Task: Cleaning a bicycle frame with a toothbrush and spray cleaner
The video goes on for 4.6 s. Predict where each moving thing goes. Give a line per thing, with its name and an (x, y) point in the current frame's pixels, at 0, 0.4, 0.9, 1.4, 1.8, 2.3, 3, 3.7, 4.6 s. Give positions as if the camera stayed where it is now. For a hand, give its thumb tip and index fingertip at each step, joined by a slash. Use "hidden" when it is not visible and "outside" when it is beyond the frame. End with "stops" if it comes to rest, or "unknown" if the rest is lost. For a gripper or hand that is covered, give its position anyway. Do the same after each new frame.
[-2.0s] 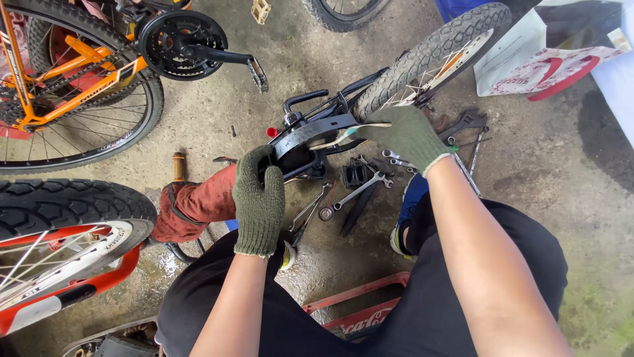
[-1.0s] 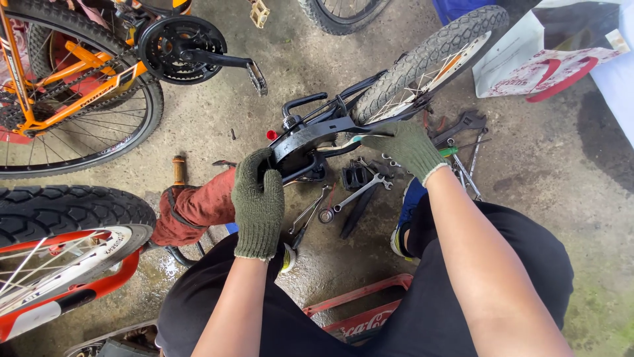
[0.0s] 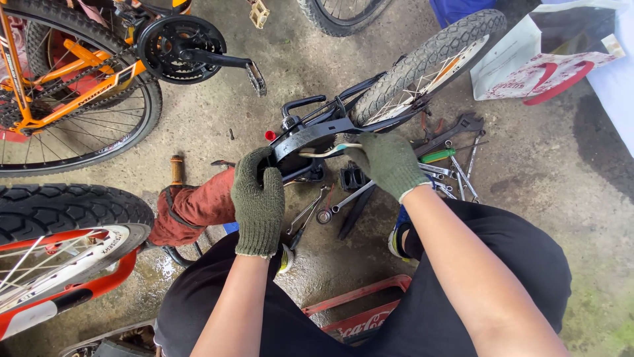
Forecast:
white and teal toothbrush: (340, 148) (342, 145) (334, 148) (347, 148) (349, 149) (343, 151) (350, 148) (354, 139) (358, 138)
right hand: (349, 152)/(362, 150) (351, 150)/(360, 148) (339, 150)/(345, 143) (351, 151)/(356, 147) (353, 151)/(359, 149) (348, 152)/(354, 153) (351, 151)/(356, 150) (362, 144)/(369, 142) (366, 144)/(376, 142)

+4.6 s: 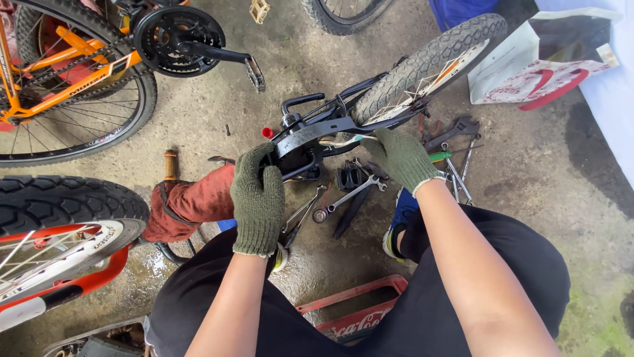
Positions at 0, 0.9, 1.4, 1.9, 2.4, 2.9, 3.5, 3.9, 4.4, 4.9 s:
white and teal toothbrush: (358, 138) (343, 146) (350, 162) (339, 177) (308, 169) (298, 166) (296, 162) (304, 162) (299, 164) (304, 163)
left hand: (270, 168)/(271, 144) (268, 165)/(270, 143) (271, 165)/(270, 147) (286, 182)/(276, 189) (292, 184)/(281, 192) (287, 194)/(275, 185) (286, 198)/(277, 190) (288, 200)/(280, 191) (287, 199)/(283, 191) (281, 199)/(280, 195)
right hand: (365, 144)/(375, 142) (350, 148)/(360, 148) (349, 172)/(360, 163) (328, 182)/(308, 195) (310, 167)/(288, 184) (323, 166)/(292, 161) (307, 155)/(294, 151) (308, 153)/(301, 166) (306, 152)/(290, 162) (309, 149)/(295, 161)

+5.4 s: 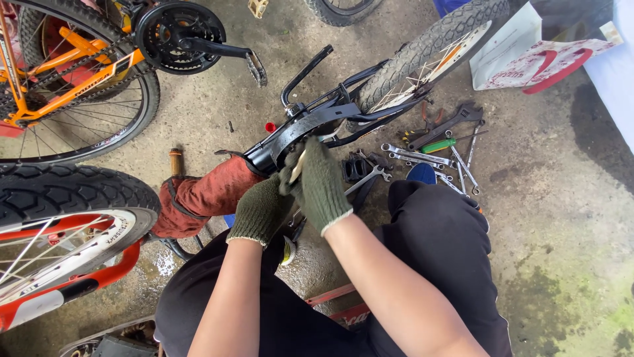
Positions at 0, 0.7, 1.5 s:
right hand: (311, 138)/(294, 148) (299, 143)/(288, 152) (290, 162)/(279, 173)

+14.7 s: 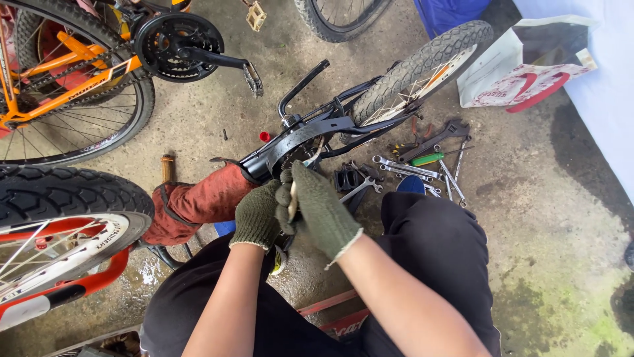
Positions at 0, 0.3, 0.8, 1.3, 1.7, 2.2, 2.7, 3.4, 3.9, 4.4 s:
white and teal toothbrush: (300, 169) (337, 174) (328, 159) (318, 154) (318, 151) (321, 146) (324, 143) (343, 130) (329, 139) (322, 145)
left hand: (287, 196)/(279, 194) (290, 194)/(279, 193) (288, 191)/(275, 192) (283, 186)/(272, 190) (283, 188)/(275, 187) (284, 186)/(275, 185) stops
right hand: (293, 171)/(276, 186) (339, 190)/(344, 188) (335, 164)/(333, 152) (324, 154)/(344, 151) (324, 153)/(351, 148) (322, 155)/(348, 150) (325, 147)/(343, 142) (327, 138)/(352, 139) (324, 143)/(351, 144) (326, 148)/(349, 141)

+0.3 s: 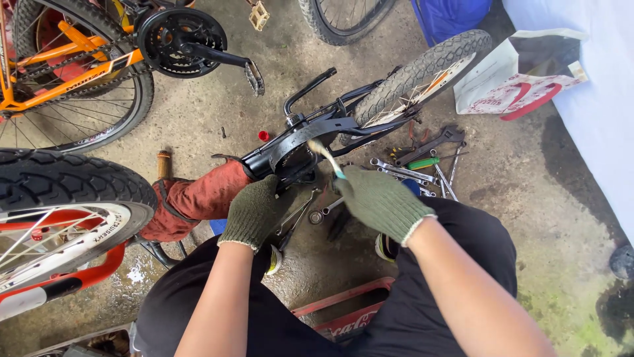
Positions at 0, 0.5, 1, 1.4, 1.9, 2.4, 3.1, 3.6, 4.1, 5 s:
white and teal toothbrush: (339, 173) (330, 158) (320, 152) (322, 149) (325, 144) (327, 141) (348, 129) (333, 136) (327, 143) (338, 134)
left hand: (291, 191)/(279, 190) (289, 188)/(276, 189) (284, 182)/(273, 186) (285, 185)/(276, 183) (286, 183)/(277, 182) stops
right hand: (341, 188)/(345, 186) (337, 163)/(336, 151) (327, 152)/(347, 150) (328, 150)/(354, 147) (326, 152)/(351, 149) (329, 145)/(347, 140) (333, 135)/(357, 138) (329, 141)/(355, 142) (330, 146)/(353, 140) (333, 138)/(358, 139)

